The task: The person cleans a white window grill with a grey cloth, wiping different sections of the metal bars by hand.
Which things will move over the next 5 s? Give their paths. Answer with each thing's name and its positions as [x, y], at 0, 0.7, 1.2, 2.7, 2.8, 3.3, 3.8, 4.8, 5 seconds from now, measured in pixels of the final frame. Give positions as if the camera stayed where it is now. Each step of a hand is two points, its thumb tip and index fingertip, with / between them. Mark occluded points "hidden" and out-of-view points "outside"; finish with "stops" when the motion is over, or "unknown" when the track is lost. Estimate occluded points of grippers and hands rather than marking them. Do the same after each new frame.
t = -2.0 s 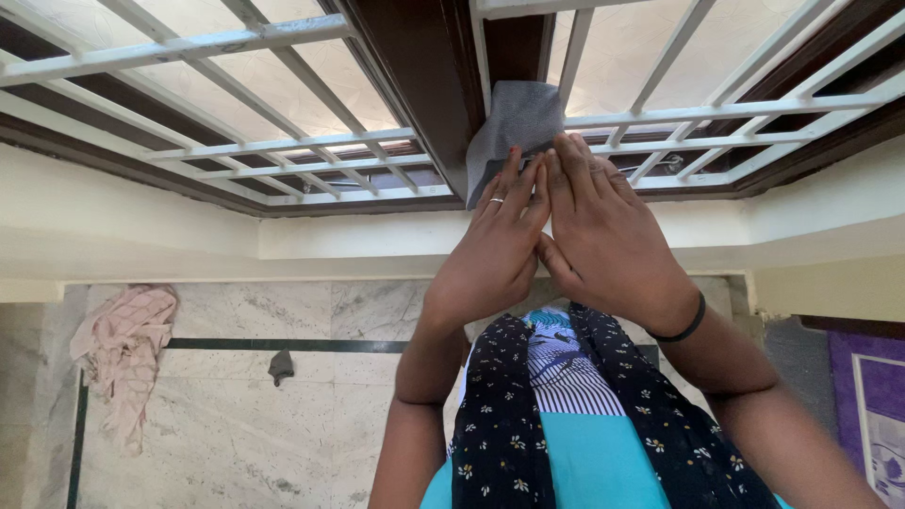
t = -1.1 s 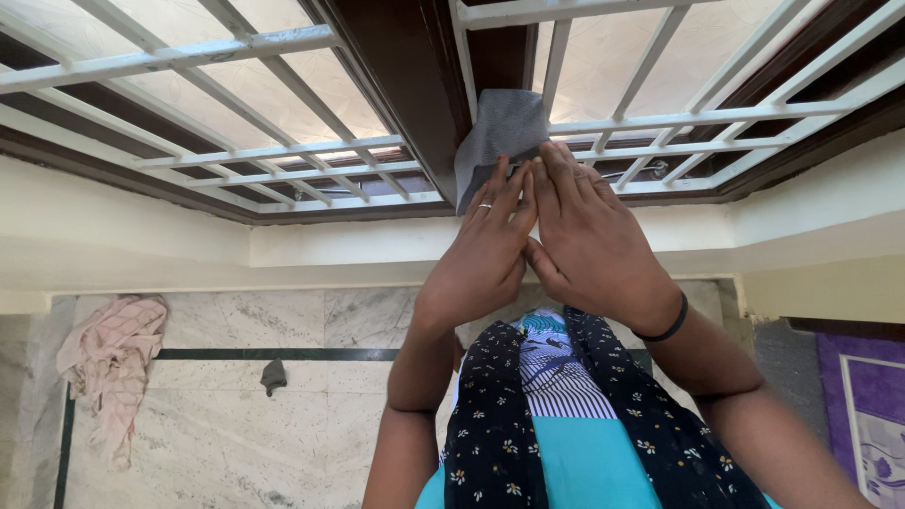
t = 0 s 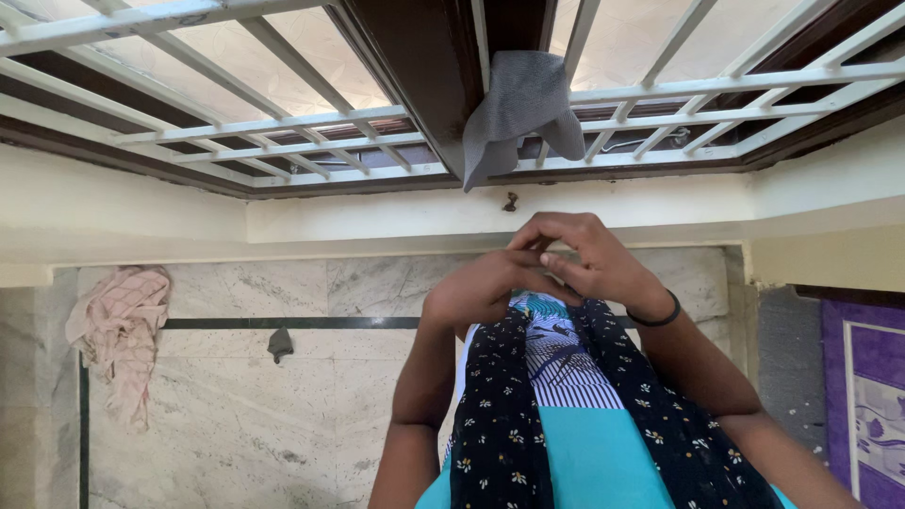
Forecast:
grey cloth: [519, 113] [503, 123] [558, 136] [595, 12] [592, 38] [649, 80] [733, 71] [616, 34] [623, 32]
left hand: [501, 302]/[567, 302] [459, 231]/[446, 147] [495, 219]/[413, 117] [579, 65]/outside [576, 79]/[549, 7] [561, 195]/[544, 64] [563, 210]/[602, 88] [580, 72]/[567, 1] [573, 102]/[530, 17]
right hand: [536, 255]/[516, 249] [538, 131]/[538, 126] [637, 191]/[643, 184] [618, 32]/outside [609, 36]/[617, 5] [679, 80]/[702, 50] [775, 125]/[834, 52] [612, 65]/[636, 1] [613, 82]/outside

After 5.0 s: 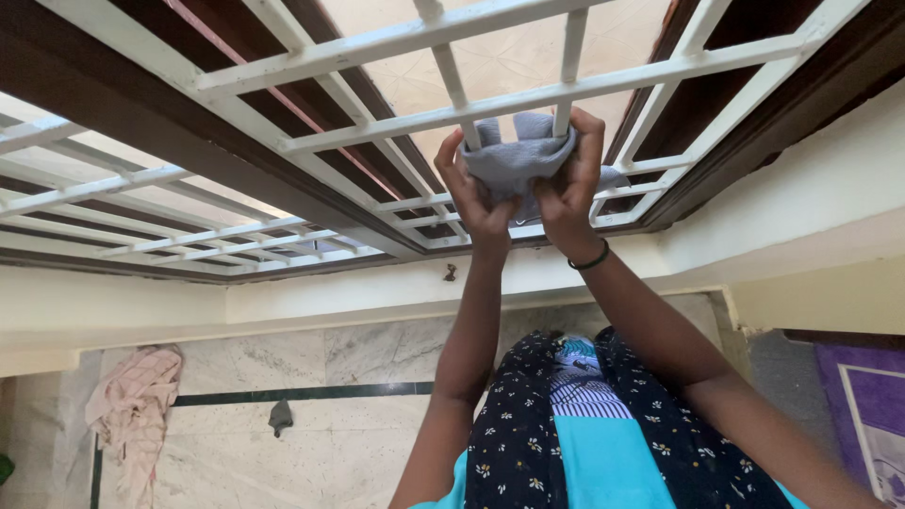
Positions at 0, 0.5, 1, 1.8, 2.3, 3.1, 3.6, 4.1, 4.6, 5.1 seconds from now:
grey cloth: [523, 161] [566, 201] [580, 150] [605, 161] [598, 160] [586, 167] [591, 173] [591, 174] [573, 182] [561, 141]
left hand: [509, 202]/[459, 137] [503, 276]/[483, 165] [579, 190]/[561, 97] [573, 189]/[574, 119] [568, 178]/[572, 107] [552, 193]/[549, 111] [555, 192]/[556, 111] [552, 196]/[553, 114] [552, 211]/[546, 122] [541, 199]/[511, 82]
right hand: [540, 184]/[563, 115] [655, 258]/[684, 186] [616, 167]/[644, 94] [703, 260]/[771, 153] [705, 491]/[751, 431] outside/[708, 477] outside/[704, 495] outside [565, 288]/[557, 264] [589, 148]/[655, 73]

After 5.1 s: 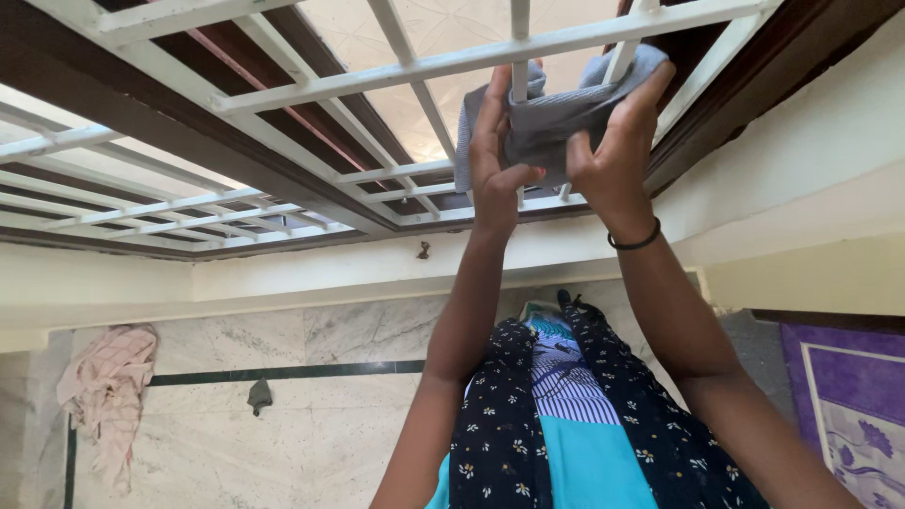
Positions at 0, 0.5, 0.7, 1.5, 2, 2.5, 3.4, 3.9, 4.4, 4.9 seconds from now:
grey cloth: [554, 122] [551, 127] [551, 136] [487, 196] [447, 216] [579, 198] [546, 220] [537, 207] [534, 227] [489, 224]
left hand: [533, 182]/[505, 56] [547, 171]/[512, 65] [539, 189]/[509, 85] [452, 257]/[475, 189] [448, 281]/[422, 217] [553, 265]/[583, 198] [541, 216]/[534, 183] [529, 219]/[508, 171] [503, 272]/[494, 212] [467, 260]/[429, 207]
right hand: [582, 131]/[653, 53] [587, 127]/[618, 64] [595, 151]/[640, 70] [508, 250]/[486, 192] [470, 244]/[436, 222] [614, 233]/[593, 199] [561, 204]/[574, 164] [555, 210]/[577, 160] [576, 229]/[580, 178] [539, 234]/[538, 181]

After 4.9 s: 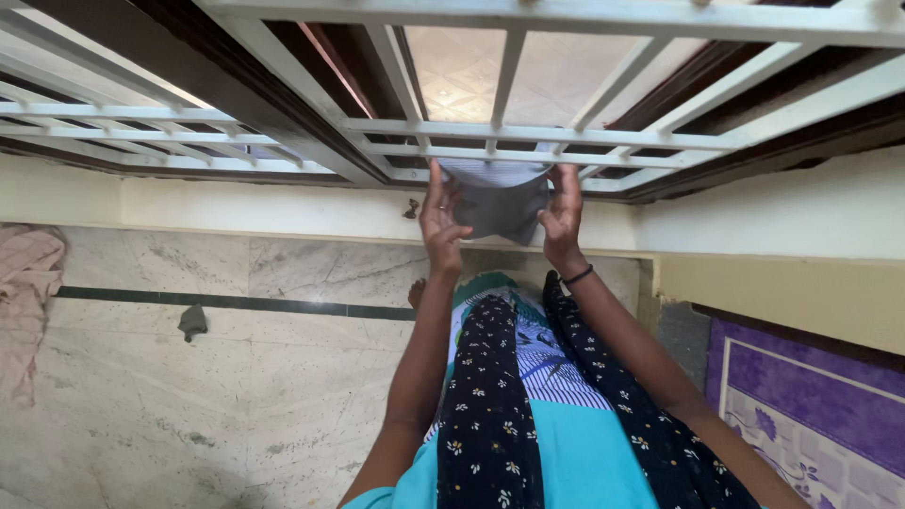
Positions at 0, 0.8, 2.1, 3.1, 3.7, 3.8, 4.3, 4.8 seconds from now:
grey cloth: [495, 195] [523, 174] [487, 179] [492, 181] [472, 221] [457, 206] [466, 191] [474, 183]
left hand: [468, 230]/[434, 165] [511, 188]/[506, 138] [481, 178]/[483, 144] [485, 205]/[462, 153] [423, 288]/[395, 216] [410, 266]/[378, 191] [475, 174]/[473, 150] [461, 190]/[461, 157]
right hand: [543, 214]/[553, 157] [542, 185]/[566, 136] [507, 172]/[510, 144] [532, 204]/[524, 154] [531, 258]/[529, 196] [519, 236]/[516, 176] [489, 183]/[499, 152] [491, 178]/[504, 147]

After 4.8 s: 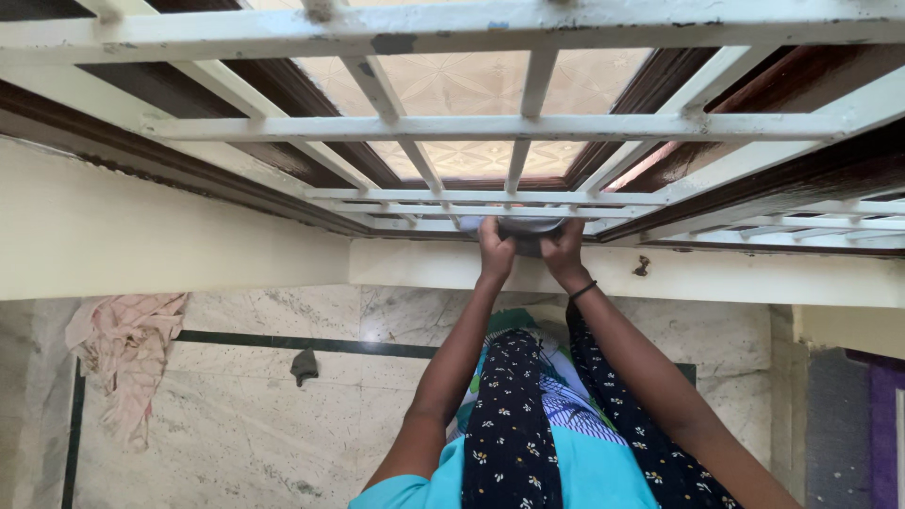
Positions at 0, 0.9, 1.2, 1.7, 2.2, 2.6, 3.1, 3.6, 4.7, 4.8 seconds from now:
grey cloth: [523, 229] [513, 253] [503, 240] [507, 231] [497, 241] [475, 258] [451, 245] [466, 236] [537, 283] [556, 286]
left hand: [511, 236]/[510, 205] [479, 313]/[458, 245] [487, 262]/[471, 214] [502, 240]/[488, 203] [483, 266]/[446, 214] [447, 302]/[428, 240] [447, 240]/[430, 211] [457, 241]/[439, 207] [503, 339]/[526, 258] [511, 342]/[547, 259]
right hand: [540, 223]/[551, 194] [553, 291]/[565, 237] [529, 250]/[526, 209] [528, 242]/[542, 199] [530, 251]/[549, 201] [533, 281]/[519, 235] [484, 244]/[486, 211] [490, 233]/[490, 197] [560, 303]/[553, 264] [580, 310]/[580, 268]

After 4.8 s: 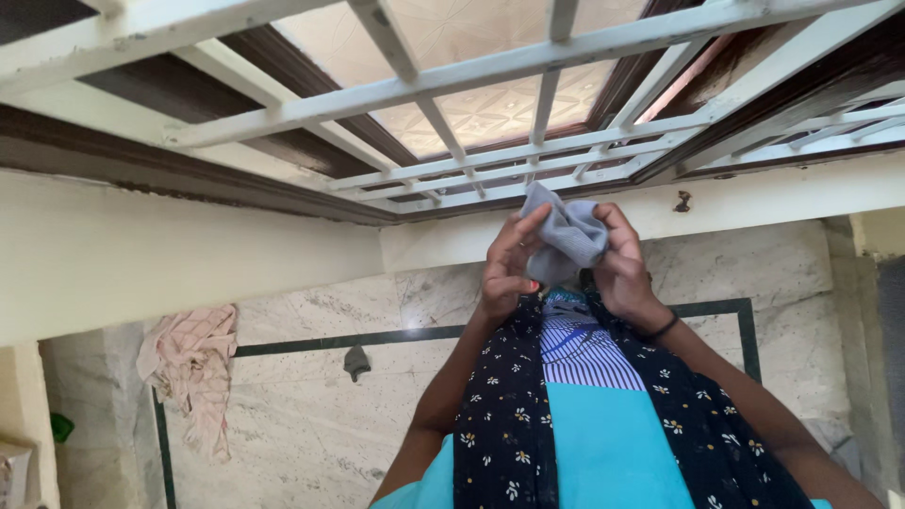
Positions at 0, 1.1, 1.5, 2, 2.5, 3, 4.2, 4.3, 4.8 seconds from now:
grey cloth: [561, 235] [447, 201] [415, 201] [568, 181] [611, 194] [576, 220] [571, 105] [565, 118] [569, 125]
left hand: [522, 299]/[547, 207] [454, 275]/[413, 212] [461, 275]/[416, 206] [571, 254]/[579, 181] [587, 281]/[615, 194] [546, 308]/[551, 208] [565, 140]/[543, 64] [555, 157]/[541, 87] [557, 178]/[537, 93]
right hand: [592, 256]/[585, 212] [465, 253]/[423, 206] [468, 243]/[423, 202] [602, 226]/[592, 175] [637, 234]/[651, 162] [627, 236]/[605, 181] [602, 111]/[643, 26] [598, 134]/[645, 47] [598, 136]/[631, 63]

